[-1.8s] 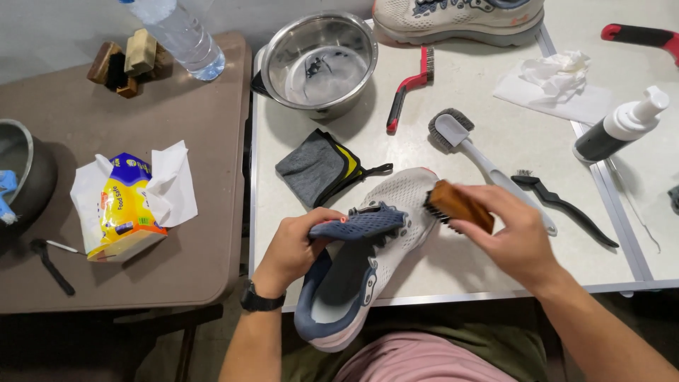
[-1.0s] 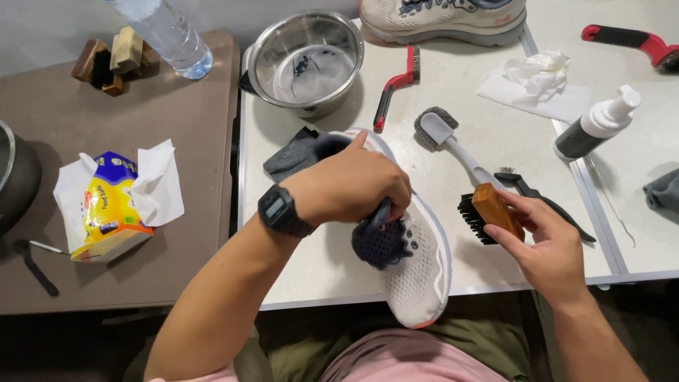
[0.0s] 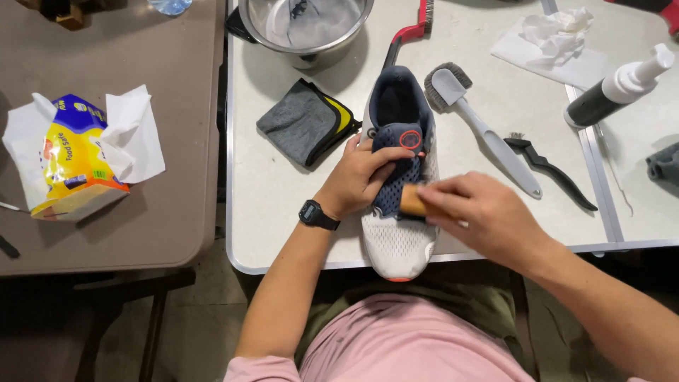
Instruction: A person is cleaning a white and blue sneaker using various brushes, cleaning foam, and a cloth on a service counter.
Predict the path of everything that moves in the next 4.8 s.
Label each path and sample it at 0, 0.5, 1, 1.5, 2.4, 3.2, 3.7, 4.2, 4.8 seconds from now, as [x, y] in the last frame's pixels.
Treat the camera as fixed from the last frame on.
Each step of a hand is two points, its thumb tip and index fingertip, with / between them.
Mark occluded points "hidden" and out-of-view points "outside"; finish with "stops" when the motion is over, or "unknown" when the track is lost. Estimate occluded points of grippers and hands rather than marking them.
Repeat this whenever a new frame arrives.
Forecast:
white and blue sneaker: [399, 178] [400, 179] [401, 180] [401, 180] [404, 185] [401, 179] [403, 179] [412, 180] [411, 187]
wooden brush with black bristles: [426, 205] [418, 242] [427, 283] [430, 249] [441, 247] [443, 227] [462, 185] [467, 204] [471, 204]
left hand: [393, 165]/[412, 150] [394, 161]/[413, 154] [393, 161]/[410, 154] [390, 162]/[408, 157] [394, 163]/[416, 158] [413, 158]/[415, 160] [403, 160]/[407, 161] [406, 157]/[412, 156] [373, 145]/[401, 120]
right hand: [428, 214]/[420, 192] [418, 261]/[406, 235] [426, 295]/[408, 269] [432, 265]/[419, 235] [444, 260]/[430, 230] [443, 239]/[428, 213] [467, 189]/[470, 149] [476, 206]/[478, 188] [647, 95]/outside

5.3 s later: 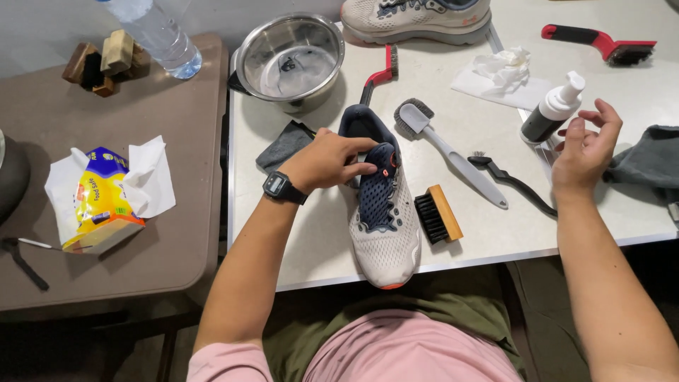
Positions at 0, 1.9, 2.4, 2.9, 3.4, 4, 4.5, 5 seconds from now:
black foam bottle with white pump: [552, 110] [552, 110] [552, 110] [552, 110] [552, 110] [552, 110] [546, 102] [557, 128]
right hand: [581, 120]/[596, 105] [578, 120]/[592, 105] [582, 119]/[600, 101] [581, 117]/[594, 102] [581, 117]/[592, 104] [578, 118]/[592, 105] [522, 119]/[587, 66] [517, 153]/[583, 87]

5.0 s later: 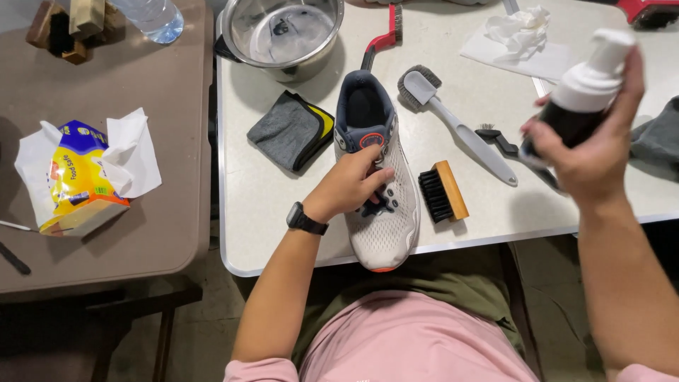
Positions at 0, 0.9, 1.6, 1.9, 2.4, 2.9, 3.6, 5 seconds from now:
white and blue sneaker: [377, 173] [375, 174] [375, 173] [376, 173] [374, 173] [372, 174] [371, 177] [361, 177]
wooden brush with black bristles: [443, 192] [443, 192] [443, 192] [443, 192] [443, 192] [443, 192] [443, 192] [355, 250]
black foam bottle with white pump: [578, 101] [462, 207] [442, 249] [434, 258] [433, 228] [434, 203] [617, 70] [570, 99]
left hand: [391, 172]/[371, 173] [394, 176]/[390, 170] [389, 178]/[390, 178] [389, 179]/[391, 177] [387, 180]/[390, 177] [380, 181]/[387, 173] [384, 182]/[360, 185] [365, 178]/[366, 183]
right hand: [530, 129]/[614, 52] [440, 217]/[470, 147] [430, 262]/[411, 228] [427, 271]/[405, 241] [424, 242]/[408, 206] [427, 223]/[424, 172] [593, 66]/[653, 35] [373, 244]/[360, 225]

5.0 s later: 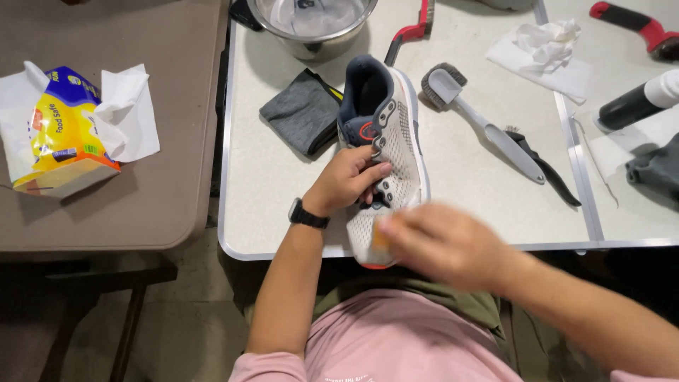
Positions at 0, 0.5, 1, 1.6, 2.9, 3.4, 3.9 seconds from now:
white and blue sneaker: [384, 162] [384, 157] [386, 160] [386, 161] [402, 157] [399, 165] [402, 157]
wooden brush with black bristles: [388, 236] [417, 174] [397, 229] [391, 266] [389, 246] [388, 216] [374, 185]
left hand: [388, 164]/[387, 170] [387, 166]/[385, 171] [387, 167]/[384, 173] [388, 166]/[383, 172] [407, 263]/[348, 208] [402, 259]/[348, 206] [405, 257]/[349, 209]
right hand: [402, 232]/[391, 210] [407, 208]/[405, 184] [398, 240]/[390, 222] [399, 258]/[387, 241] [395, 251]/[387, 215] [388, 230]/[383, 198] [366, 209]/[365, 182]

